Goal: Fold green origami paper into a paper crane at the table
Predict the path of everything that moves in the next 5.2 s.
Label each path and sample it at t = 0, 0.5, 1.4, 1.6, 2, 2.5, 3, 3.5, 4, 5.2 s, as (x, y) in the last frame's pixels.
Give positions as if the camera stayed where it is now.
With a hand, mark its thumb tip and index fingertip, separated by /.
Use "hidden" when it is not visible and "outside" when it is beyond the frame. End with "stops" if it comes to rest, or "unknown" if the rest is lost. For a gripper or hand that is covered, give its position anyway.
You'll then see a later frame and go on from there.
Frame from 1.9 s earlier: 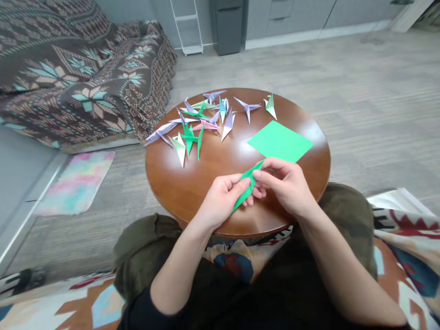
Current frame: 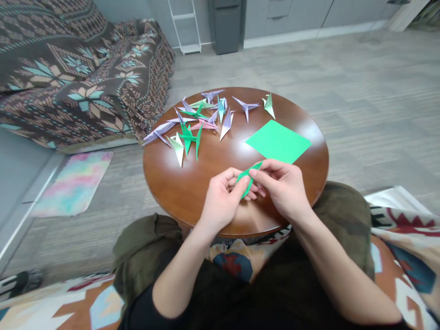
folded green origami paper: (245, 180) (245, 179) (249, 186) (249, 189) (248, 188) (247, 191) (249, 195) (242, 186) (248, 184) (242, 201)
left hand: (258, 175)/(252, 184) (258, 175)/(251, 185) (255, 187)/(251, 195) (254, 189)/(253, 195) (252, 191)/(247, 192) (252, 194)/(244, 194) (257, 198)/(248, 200) (247, 187)/(241, 193) (259, 192)/(248, 193) (258, 181)/(251, 196)
right hand: (246, 171)/(254, 178) (251, 165)/(256, 177) (252, 185)/(255, 190) (250, 189)/(252, 194) (249, 187)/(253, 191) (252, 190)/(255, 194) (253, 194)/(254, 198) (273, 179)/(273, 181) (254, 184)/(263, 189) (252, 186)/(256, 185)

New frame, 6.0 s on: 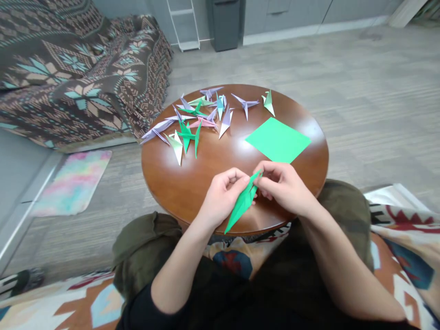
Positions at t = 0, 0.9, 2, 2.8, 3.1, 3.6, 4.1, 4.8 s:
folded green origami paper: (243, 201) (241, 203) (245, 185) (247, 183) (245, 182) (245, 180) (243, 181) (235, 182)
left hand: (258, 177)/(250, 186) (262, 183)/(254, 192) (250, 187)/(240, 182) (255, 187)/(243, 185) (252, 188)/(238, 181) (252, 185)/(245, 181) (250, 184)/(244, 185) (243, 185)/(240, 188)
right hand: (254, 184)/(255, 185) (250, 186)/(257, 185) (254, 184)/(252, 184) (247, 185)/(253, 183) (250, 179)/(260, 174) (247, 177)/(255, 180) (250, 176)/(251, 181) (263, 170)/(263, 174)

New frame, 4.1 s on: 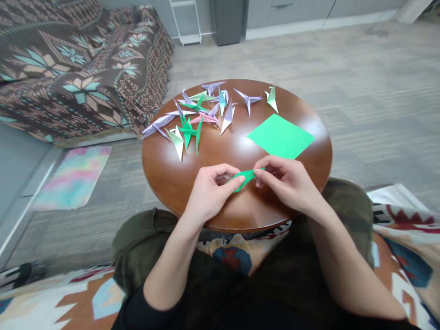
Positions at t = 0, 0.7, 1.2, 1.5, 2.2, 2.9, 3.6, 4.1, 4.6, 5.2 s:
folded green origami paper: (245, 178) (237, 179) (247, 180) (254, 164) (233, 160) (238, 163) (239, 165) (239, 165) (238, 164) (232, 160)
left hand: (252, 181)/(246, 182) (245, 181)/(242, 184) (246, 182)/(244, 185) (232, 165)/(219, 142) (243, 167)/(238, 171) (244, 168)/(241, 175) (251, 171)/(244, 178) (253, 173)/(240, 175) (250, 174)/(243, 173) (244, 170)/(248, 164)
right hand: (253, 172)/(254, 177) (266, 167)/(266, 171) (257, 174)/(259, 179) (284, 154)/(279, 154) (248, 178)/(247, 163) (250, 177)/(257, 177) (249, 180)/(258, 185) (248, 177)/(264, 175) (248, 176)/(253, 172) (245, 177)/(249, 169)

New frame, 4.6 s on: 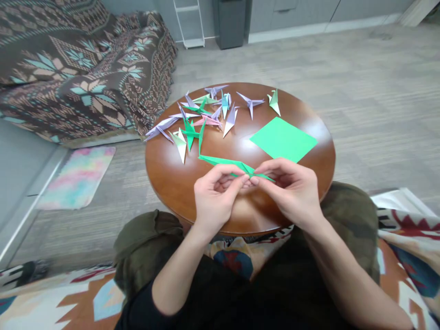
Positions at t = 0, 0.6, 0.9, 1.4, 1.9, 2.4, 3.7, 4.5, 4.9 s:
folded green origami paper: (241, 167) (234, 163) (235, 164) (234, 167) (232, 169) (234, 166) (233, 166) (247, 162) (247, 179)
left hand: (252, 177)/(246, 177) (247, 173)/(250, 167) (248, 175)/(253, 170) (250, 177)/(253, 171) (248, 178)/(249, 172) (249, 174)/(245, 170) (247, 173)/(241, 170) (244, 174)/(239, 163) (248, 177)/(239, 169)
right hand: (250, 179)/(255, 176) (248, 180)/(252, 172) (252, 180)/(252, 178) (248, 182)/(254, 182) (250, 179)/(255, 182) (254, 175)/(255, 179) (253, 176)/(250, 183) (251, 175)/(255, 177) (251, 181)/(253, 183)

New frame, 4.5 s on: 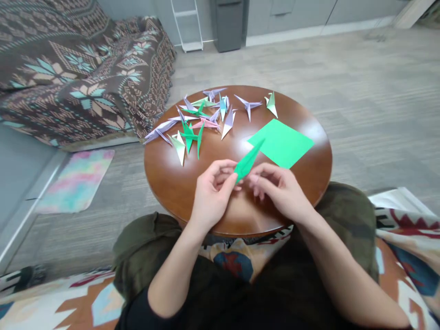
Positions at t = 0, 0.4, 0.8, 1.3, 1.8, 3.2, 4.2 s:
folded green origami paper: (245, 164) (245, 181) (245, 181) (244, 187) (248, 195) (244, 188) (242, 171)
left hand: (242, 176)/(237, 165) (246, 178)/(237, 171) (249, 177)/(244, 178) (239, 172)/(235, 169) (244, 176)/(237, 175) (236, 173)/(230, 174) (247, 176)/(239, 178)
right hand: (249, 177)/(253, 179) (249, 182)/(251, 184) (245, 180)/(249, 186) (245, 181)/(245, 187) (243, 183)/(244, 189) (244, 183)/(244, 186) (250, 173)/(250, 174)

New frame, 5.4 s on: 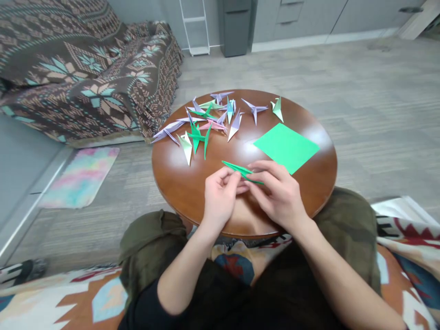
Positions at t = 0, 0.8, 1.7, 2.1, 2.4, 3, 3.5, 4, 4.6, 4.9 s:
folded green origami paper: (243, 171) (252, 182) (254, 178) (253, 179) (251, 183) (233, 174) (223, 169) (227, 170) (218, 166) (224, 165)
left hand: (247, 170)/(243, 179) (259, 178)/(251, 175) (255, 179)/(251, 174) (261, 185)/(248, 174) (263, 189)/(254, 185) (255, 180)/(241, 178) (240, 167)/(230, 170) (248, 172)/(239, 177) (236, 164)/(228, 170) (237, 166)/(230, 168)
right hand: (251, 182)/(246, 183) (248, 182)/(257, 184) (252, 176)/(260, 171) (250, 177)/(263, 173) (248, 180)/(263, 173) (244, 185)/(252, 182) (242, 181)/(246, 181) (242, 181)/(247, 189) (241, 181)/(243, 187) (236, 187)/(243, 193)

